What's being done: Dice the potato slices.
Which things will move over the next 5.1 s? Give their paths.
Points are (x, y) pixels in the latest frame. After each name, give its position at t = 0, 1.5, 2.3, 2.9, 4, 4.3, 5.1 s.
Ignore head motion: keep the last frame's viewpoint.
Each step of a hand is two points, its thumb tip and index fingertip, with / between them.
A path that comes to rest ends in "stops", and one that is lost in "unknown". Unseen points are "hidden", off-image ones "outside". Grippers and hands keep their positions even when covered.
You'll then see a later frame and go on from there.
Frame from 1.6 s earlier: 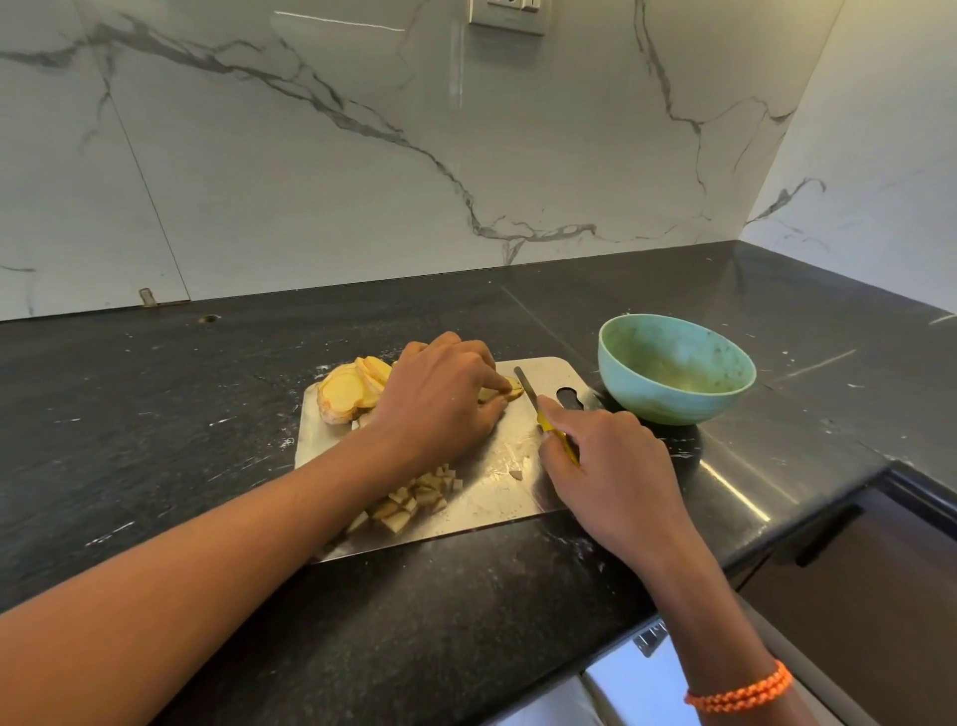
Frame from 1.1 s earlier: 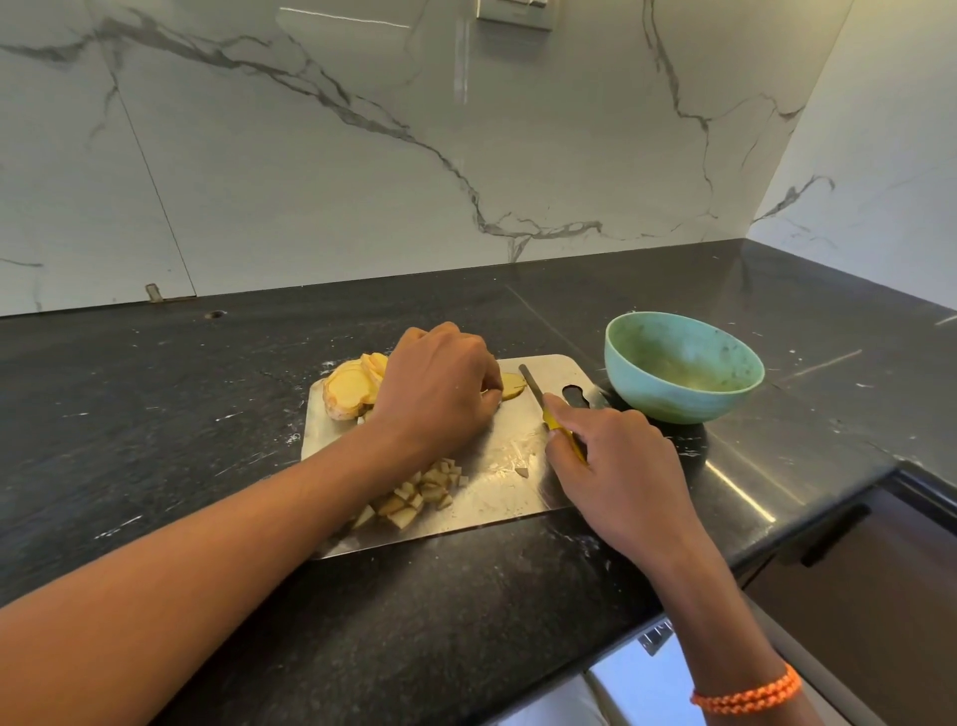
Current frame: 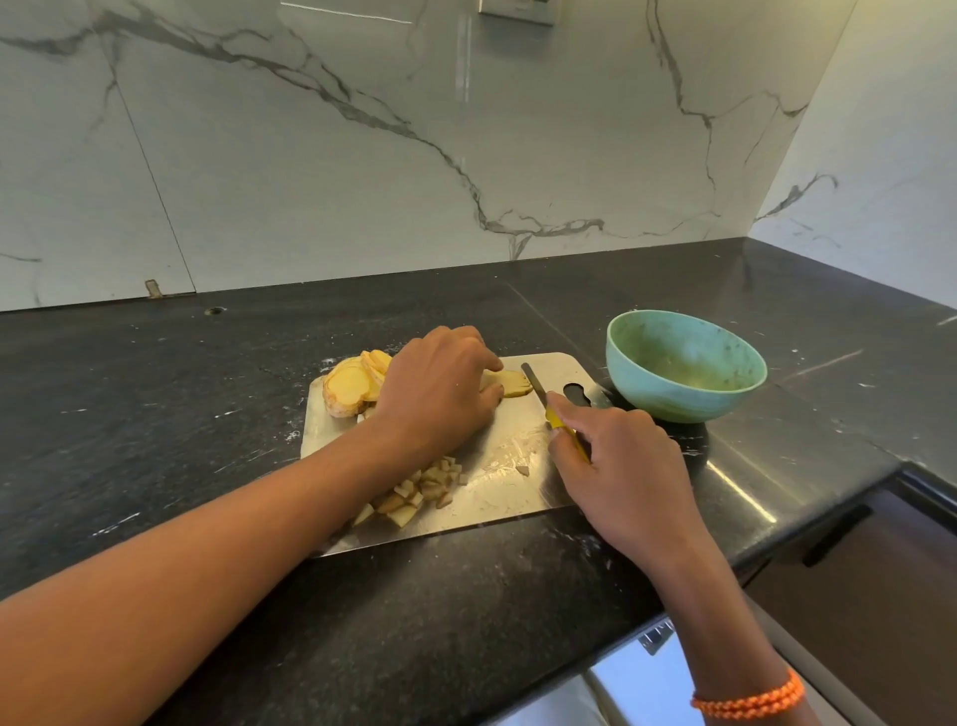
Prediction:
yellow-handled knife: (552, 413) (552, 406) (545, 431) (530, 397) (552, 415) (522, 402) (532, 426)
left hand: (512, 370)/(508, 346) (517, 374)/(501, 366) (515, 374)/(500, 366) (512, 373)/(490, 350) (507, 371)/(484, 372) (512, 371)/(496, 352) (505, 369)/(478, 368)
right hand: (555, 419)/(547, 374) (554, 414)/(544, 368) (551, 449)/(537, 397) (534, 401)/(522, 361) (559, 436)/(547, 382) (528, 405)/(514, 364) (537, 449)/(523, 397)

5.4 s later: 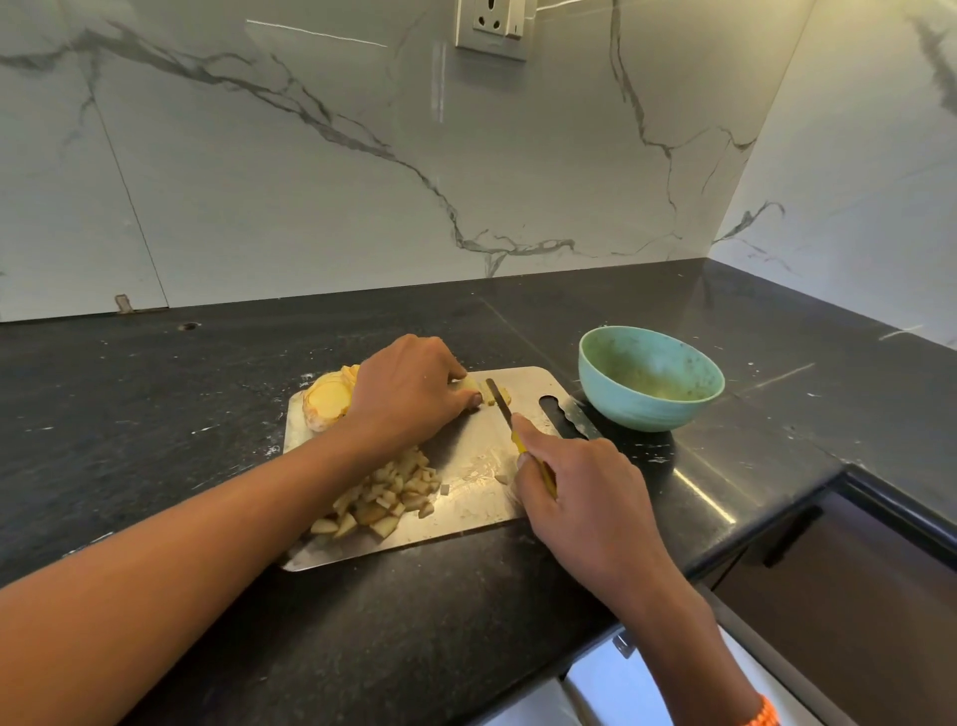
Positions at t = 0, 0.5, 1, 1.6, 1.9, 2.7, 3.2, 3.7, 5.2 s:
yellow-handled knife: (516, 430) (493, 412) (485, 409) (506, 434) (509, 419) (480, 405) (506, 449) (482, 411) (475, 417)
left hand: (483, 383)/(463, 361) (473, 385)/(452, 366) (471, 381)/(457, 369) (470, 382)/(454, 386) (466, 384)/(455, 366) (465, 381)/(456, 375) (470, 379)/(453, 367) (459, 382)/(446, 371) (437, 374)/(438, 372)
right hand: (523, 446)/(509, 400) (497, 417)/(484, 377) (493, 424)/(478, 395) (516, 453)/(503, 406) (516, 435)/(506, 386) (486, 426)/(475, 395) (511, 464)/(495, 419) (486, 417)/(473, 380) (478, 422)/(468, 381)

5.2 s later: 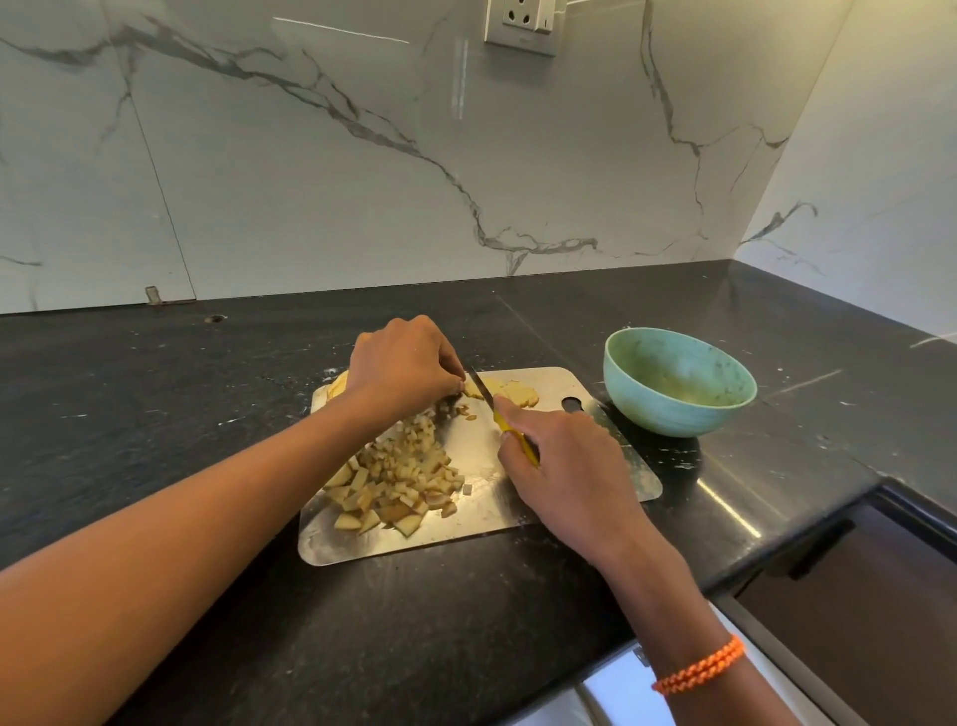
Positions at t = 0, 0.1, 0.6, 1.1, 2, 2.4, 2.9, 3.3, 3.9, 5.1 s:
yellow-handled knife: (499, 416) (498, 419) (507, 440) (573, 412) (538, 426) (528, 432) (516, 431) (512, 432) (536, 415) (523, 407)
potato slice: (504, 392) (504, 393) (508, 393) (503, 392) (489, 423) (470, 448) stops
left hand: (459, 372)/(460, 370) (459, 372)/(460, 371) (478, 378)/(465, 379) (450, 371)/(468, 373) (456, 355)/(490, 374) (431, 340)/(465, 361) (427, 338)/(449, 360) (423, 368)/(434, 368) (440, 388)/(432, 382) (433, 376)/(443, 379)
right hand: (503, 422)/(492, 380) (501, 425)/(490, 383) (513, 450)/(498, 404) (584, 425)/(571, 390) (557, 439)/(542, 408) (546, 445)/(532, 411) (550, 447)/(530, 416) (546, 448)/(528, 416) (567, 428)/(553, 401) (543, 419)/(532, 389)

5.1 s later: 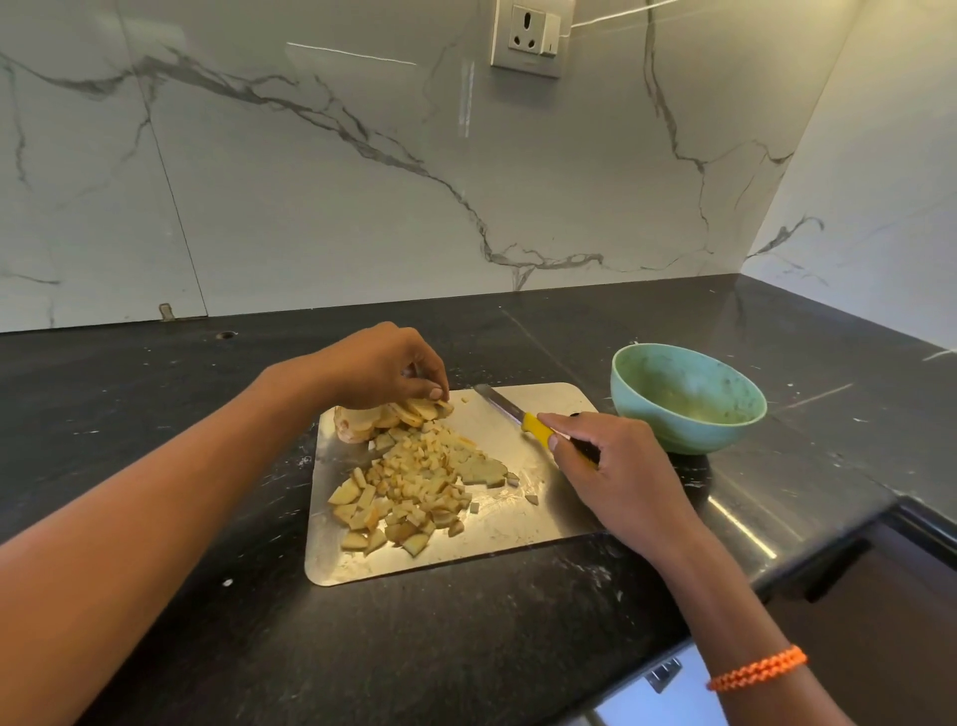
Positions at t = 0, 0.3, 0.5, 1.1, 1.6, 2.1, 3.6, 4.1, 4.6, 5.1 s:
yellow-handled knife: (531, 424) (542, 423) (542, 427) (563, 409) (549, 422) (544, 416) (571, 453) (526, 428) (556, 477) (542, 461)
potato slice: (434, 404) (440, 406) (443, 395) (473, 368) (498, 421) (505, 419) (503, 414) stops
left hand: (441, 392)/(451, 395) (446, 400)/(448, 396) (441, 384)/(447, 379) (476, 353)/(480, 344) (516, 416)/(508, 403) (516, 406)/(507, 394) (514, 410)/(497, 397) (515, 409)/(499, 395) (513, 411)/(496, 399) (514, 413)/(497, 403)
right hand: (551, 436)/(539, 405) (574, 436)/(558, 411) (571, 436)/(556, 414) (595, 420)/(580, 399) (551, 440)/(558, 397) (544, 425)/(543, 381) (573, 473)/(569, 420) (530, 432)/(519, 391) (558, 495)/(545, 438) (540, 475)/(526, 424)

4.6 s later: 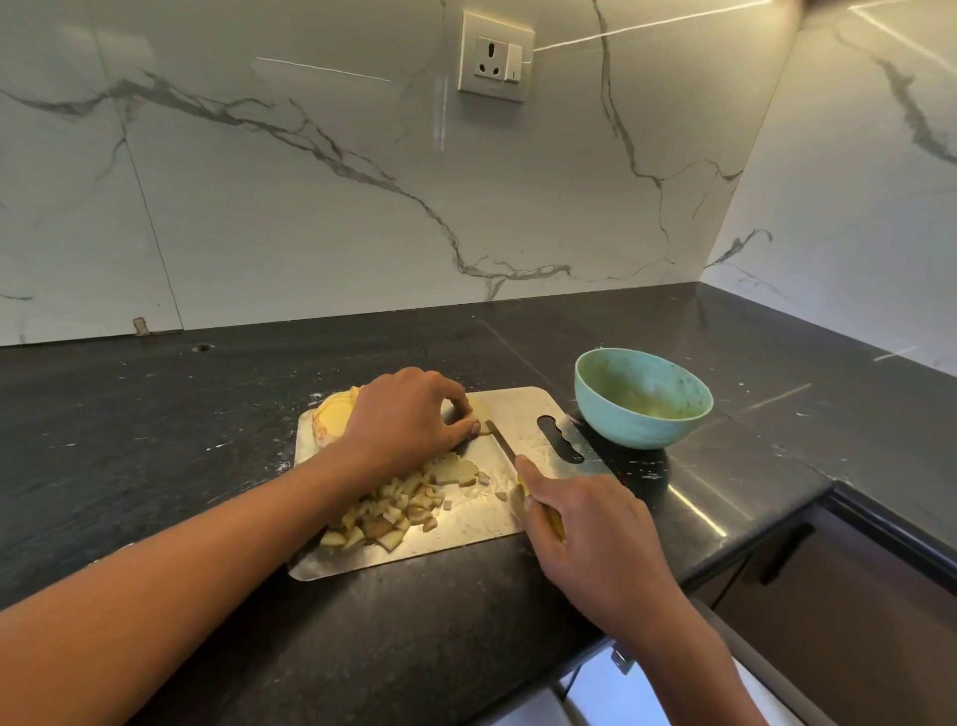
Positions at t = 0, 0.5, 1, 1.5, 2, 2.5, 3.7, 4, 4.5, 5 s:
yellow-handled knife: (522, 473) (509, 458) (493, 430) (508, 461) (507, 460) (492, 430) (489, 432) (493, 432) (485, 439) (489, 447)
left hand: (484, 414)/(468, 404) (484, 417)/(469, 408) (480, 413)/(469, 405) (482, 413)/(468, 405) (483, 413)/(468, 407) (480, 411)/(465, 406) (481, 410)/(467, 406) (457, 391)/(454, 388) (462, 401)/(458, 401) (479, 408)/(470, 405)
right hand: (524, 489)/(512, 437) (507, 471)/(494, 424) (495, 436)/(486, 397) (511, 480)/(499, 427) (509, 471)/(493, 426) (495, 436)/(484, 398) (492, 437)/(480, 403) (496, 442)/(488, 404) (489, 450)/(476, 409) (494, 459)/(479, 420)

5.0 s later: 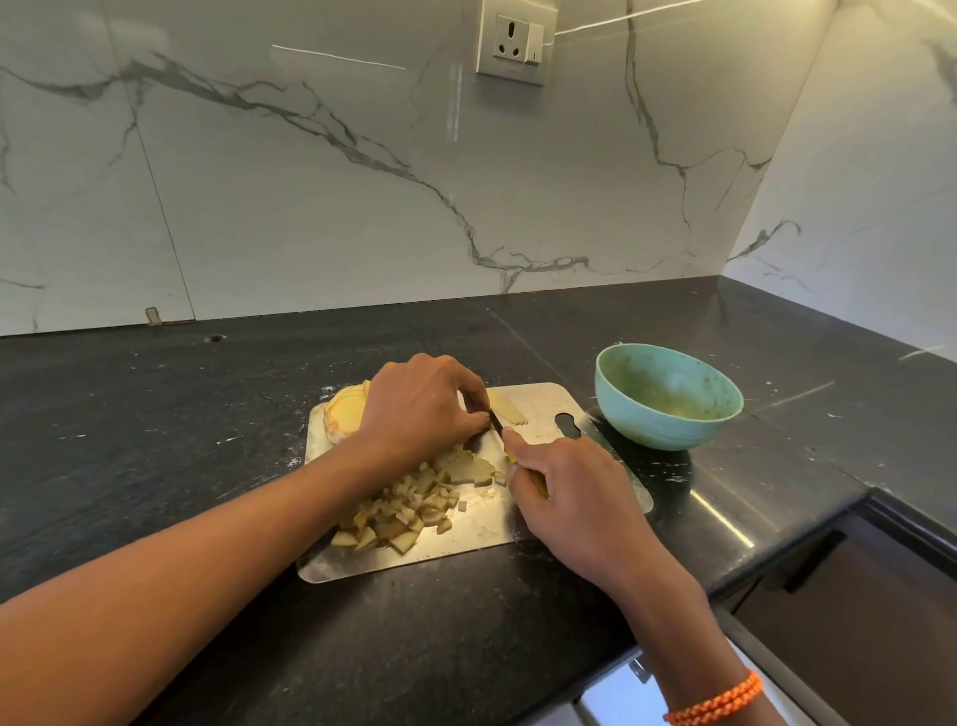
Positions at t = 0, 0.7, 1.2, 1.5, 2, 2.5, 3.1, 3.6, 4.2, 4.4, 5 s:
yellow-handled knife: (507, 445) (554, 431) (553, 411) (552, 421) (542, 429) (538, 426) (550, 453) (531, 425) (535, 447) (543, 456) (514, 425)
left hand: (496, 404)/(486, 401) (500, 404)/(496, 400) (501, 403)/(534, 386) (513, 407)/(513, 395) (515, 397)/(492, 395) (516, 399)/(493, 396) (515, 397)/(495, 390) (512, 395)/(494, 381) (509, 393)/(491, 382) (505, 393)/(487, 383) (498, 396)/(482, 382)
right hand: (511, 458)/(496, 417) (559, 449)/(551, 404) (555, 428)/(548, 385) (553, 429)/(545, 392) (548, 437)/(533, 397) (541, 435)/(529, 393) (557, 473)/(540, 423) (533, 430)/(522, 390) (545, 469)/(530, 421) (548, 471)/(534, 424) (520, 439)/(506, 395)

